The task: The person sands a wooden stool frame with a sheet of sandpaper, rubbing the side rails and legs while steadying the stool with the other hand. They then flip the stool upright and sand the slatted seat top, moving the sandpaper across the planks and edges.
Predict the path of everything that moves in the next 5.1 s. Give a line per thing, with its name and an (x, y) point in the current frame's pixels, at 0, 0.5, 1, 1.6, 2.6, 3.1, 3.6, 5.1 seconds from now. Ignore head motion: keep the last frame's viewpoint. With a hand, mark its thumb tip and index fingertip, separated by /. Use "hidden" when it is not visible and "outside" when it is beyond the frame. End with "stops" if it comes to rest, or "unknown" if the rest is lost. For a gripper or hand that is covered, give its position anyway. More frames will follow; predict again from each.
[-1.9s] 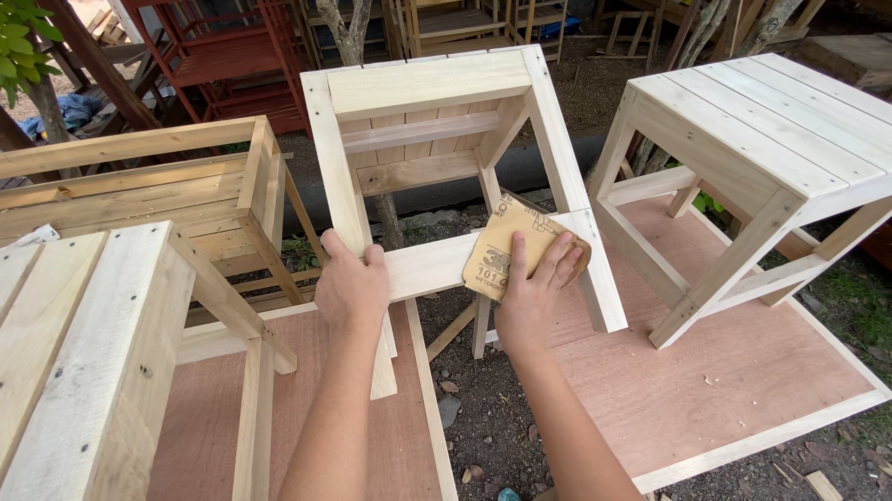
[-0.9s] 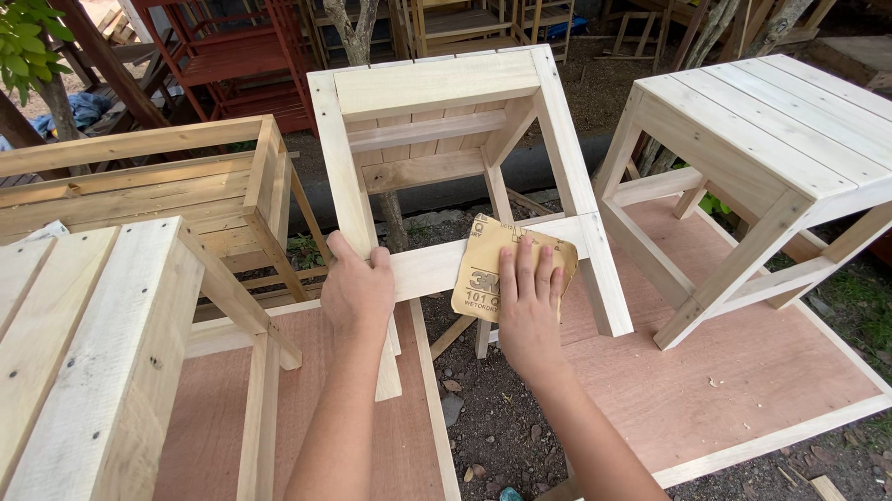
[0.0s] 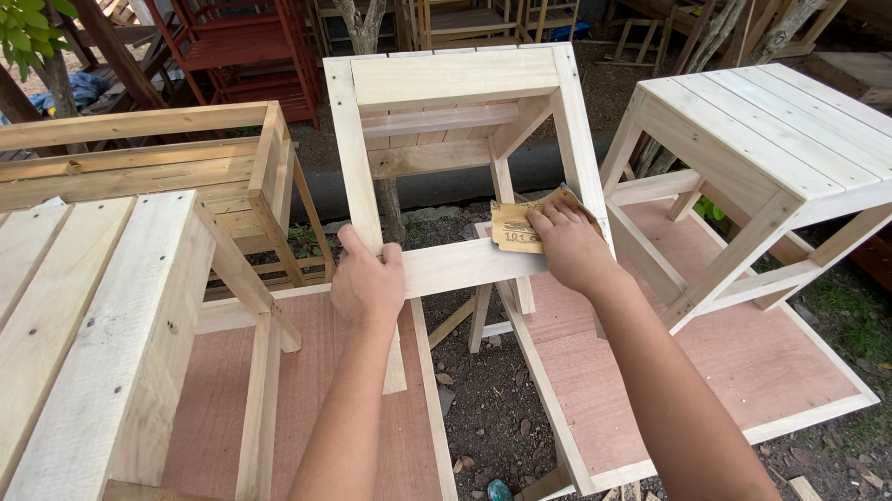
sheet of sandpaper: (541, 224) (552, 243) (549, 234) (550, 249) (541, 235) (539, 236) (578, 238) (471, 264)
left hand: (384, 247)/(352, 233) (387, 260)/(351, 244) (385, 259)/(352, 244) (385, 267)/(352, 253) (374, 242)/(358, 242) (368, 234)/(356, 241) stops
right hand: (562, 246)/(537, 215) (584, 256)/(547, 221) (581, 258)/(544, 223) (575, 263)/(542, 231) (580, 272)/(538, 246) (553, 256)/(522, 222) (576, 287)/(567, 228) (441, 288)/(449, 264)

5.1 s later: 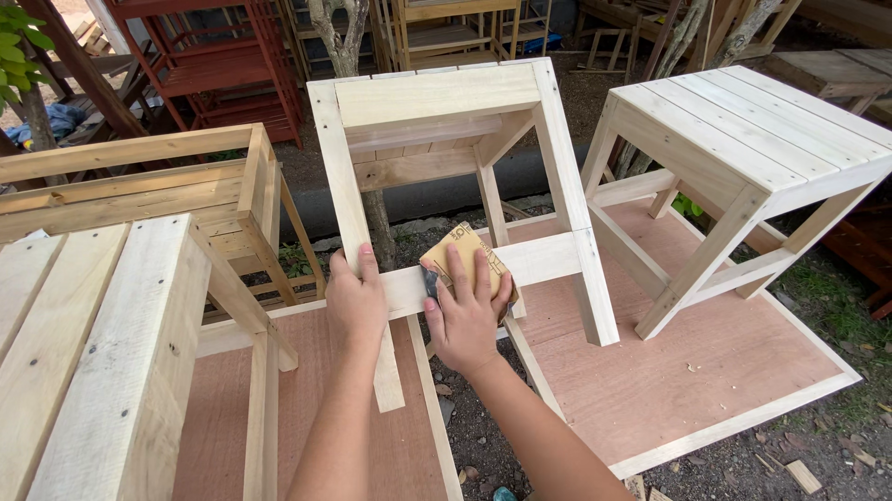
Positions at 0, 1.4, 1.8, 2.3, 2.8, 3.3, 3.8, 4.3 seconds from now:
sheet of sandpaper: (467, 270) (502, 266) (479, 272) (506, 272) (534, 264) (537, 264) (498, 274) (504, 272)
pale wooden stool with slatted seat: (452, 209) (458, 207) (461, 206) (459, 207) (468, 206) (481, 196) stops
right hand: (439, 295)/(445, 271) (481, 321)/(470, 238) (446, 316)/(454, 246) (484, 314)/(493, 244) (511, 299)/(516, 233) (523, 296)/(521, 235) (497, 308)/(494, 246) (504, 305)/(501, 241)

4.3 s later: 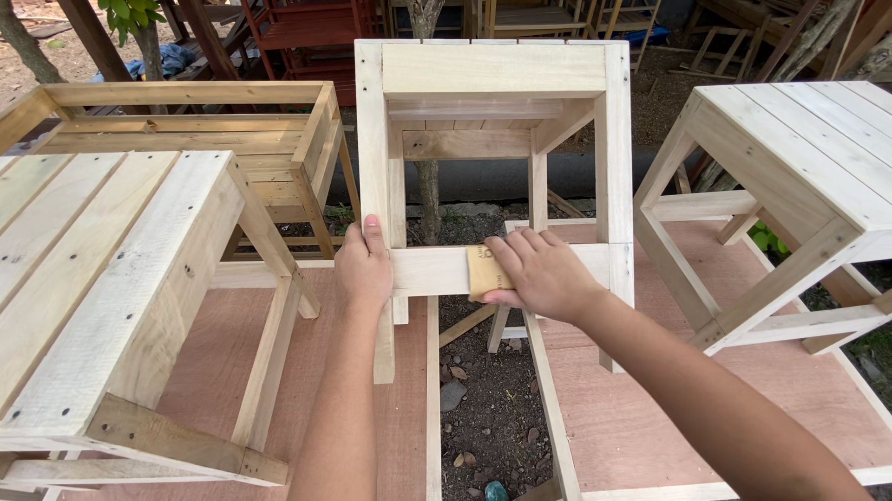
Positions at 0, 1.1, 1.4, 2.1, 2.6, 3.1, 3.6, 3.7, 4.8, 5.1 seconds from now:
sheet of sandpaper: (499, 270) (498, 257) (529, 262) (433, 266) (461, 261) (461, 248) (439, 246) (440, 252) (439, 259) (440, 240)
pale wooden stool with slatted seat: (495, 192) (493, 190) (497, 189) (498, 187) (500, 181) (502, 174) (498, 166) (496, 164) (489, 160) (489, 148)
left hand: (372, 218)/(375, 237) (372, 213)/(372, 229) (367, 215)/(378, 225) (368, 211)/(377, 221) (368, 209)/(376, 222) (370, 202)/(377, 215) (364, 196)/(378, 204) (363, 193)/(379, 202) (362, 183)/(375, 192) (360, 184)/(375, 193)
right hand: (490, 302)/(504, 240) (503, 297)/(508, 229) (507, 287)/(522, 222) (408, 292)/(420, 233) (416, 294)/(420, 231) (423, 291)/(416, 233) (391, 299)/(401, 238) (379, 303)/(396, 238) (399, 290)/(402, 251) (385, 210)/(403, 180)

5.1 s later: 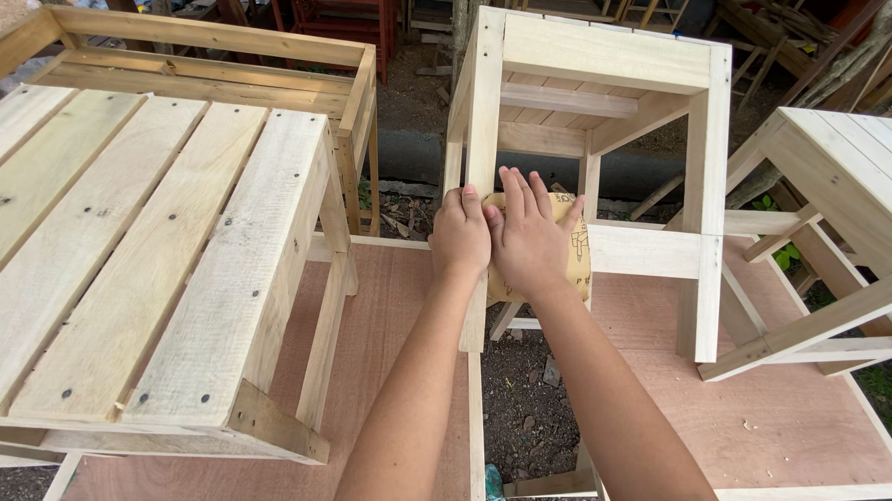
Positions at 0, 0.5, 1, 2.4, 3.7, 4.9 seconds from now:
sheet of sandpaper: (538, 248) (547, 277) (551, 281) (552, 284) (567, 275) (666, 274)
pale wooden stool with slatted seat: (592, 170) (597, 175) (600, 179) (600, 182) (606, 182) (607, 189)
left hand: (468, 188)/(469, 194) (468, 196)/(469, 205) (469, 199)/(470, 203) (468, 202)/(469, 209) (469, 200)/(467, 203) (482, 199)/(468, 211)
right hand: (493, 216)/(506, 188) (502, 228)/(522, 193) (504, 238)/(529, 197) (505, 238)/(531, 199) (521, 238)/(540, 197) (648, 249)/(673, 213)

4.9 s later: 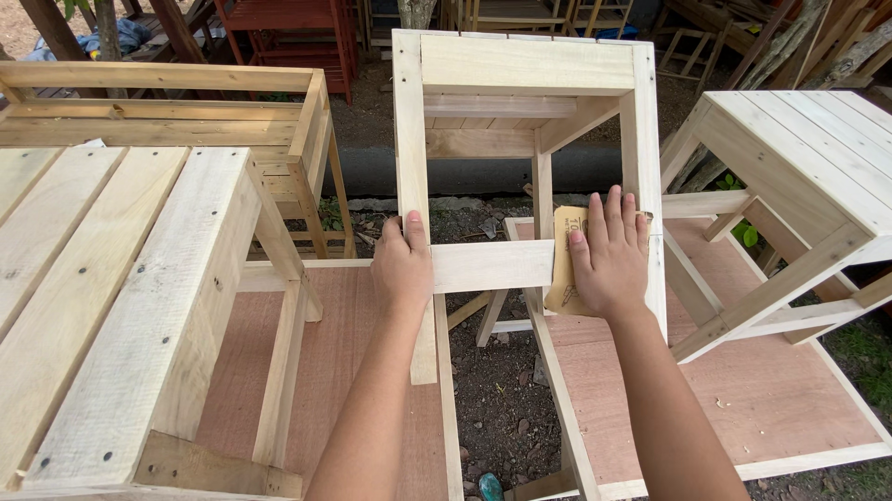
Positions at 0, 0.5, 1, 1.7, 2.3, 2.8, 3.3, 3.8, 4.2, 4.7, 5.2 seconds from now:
sheet of sandpaper: (594, 262) (603, 248) (596, 270) (569, 259) (495, 247) (464, 236) (447, 237) (415, 182) (492, 166) (483, 196) (455, 243)
pale wooden stool with slatted seat: (528, 189) (526, 191) (529, 199) (521, 192) (521, 189) (530, 186) (534, 194) (546, 206) (542, 213) (549, 224) (549, 224)
left hand: (412, 212)/(407, 224) (411, 213)/(411, 230) (411, 223)/(410, 236) (408, 213)/(406, 226) (398, 206)/(406, 213) (385, 210)/(413, 206) (371, 226)/(411, 214) (370, 243)/(402, 226) (403, 239)/(400, 221) (481, 212)/(414, 161) (444, 243)/(425, 218)
right hand: (574, 241)/(595, 205) (582, 231)/(601, 192) (576, 240)/(579, 220) (535, 250)/(544, 213) (455, 253)/(459, 212) (425, 261)/(434, 215) (397, 245)/(419, 192) (388, 242)/(429, 165) (513, 195)/(502, 178) (516, 219)/(491, 210) (509, 236)/(472, 249)

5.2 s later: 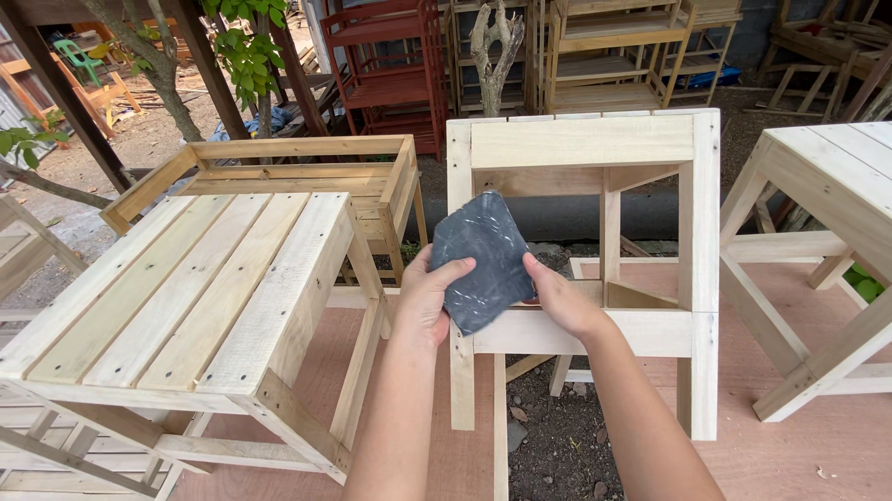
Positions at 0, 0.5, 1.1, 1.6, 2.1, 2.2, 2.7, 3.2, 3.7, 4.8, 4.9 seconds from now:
sheet of sandpaper: (482, 262) (471, 276) (457, 257) (444, 179) (495, 147) (587, 144) (622, 155) (651, 152) (655, 137) (549, 138) (461, 143)
pale wooden stool with slatted seat: (583, 259) (578, 257) (582, 265) (581, 272) (566, 264) (568, 269) (563, 266) (561, 269) (561, 272) (561, 254) (558, 253)
left hand: (466, 257)/(455, 240) (492, 318)/(476, 256) (493, 263)/(464, 220) (489, 191)/(464, 147) (559, 142)/(531, 98) (647, 158)/(639, 106) (669, 185)/(670, 139) (710, 177)/(717, 129) (727, 152)/(730, 102) (607, 146)/(604, 109) (524, 149)/(517, 111)
right hand: (530, 257)/(503, 271) (527, 304)/(537, 306) (523, 317)/(540, 318) (512, 328)/(528, 331) (571, 308)/(589, 335) (575, 309)/(592, 332) (580, 324)/(596, 334) (583, 328)/(595, 331) (581, 329)/(593, 335) (580, 299)/(597, 325) (579, 295)/(594, 326)

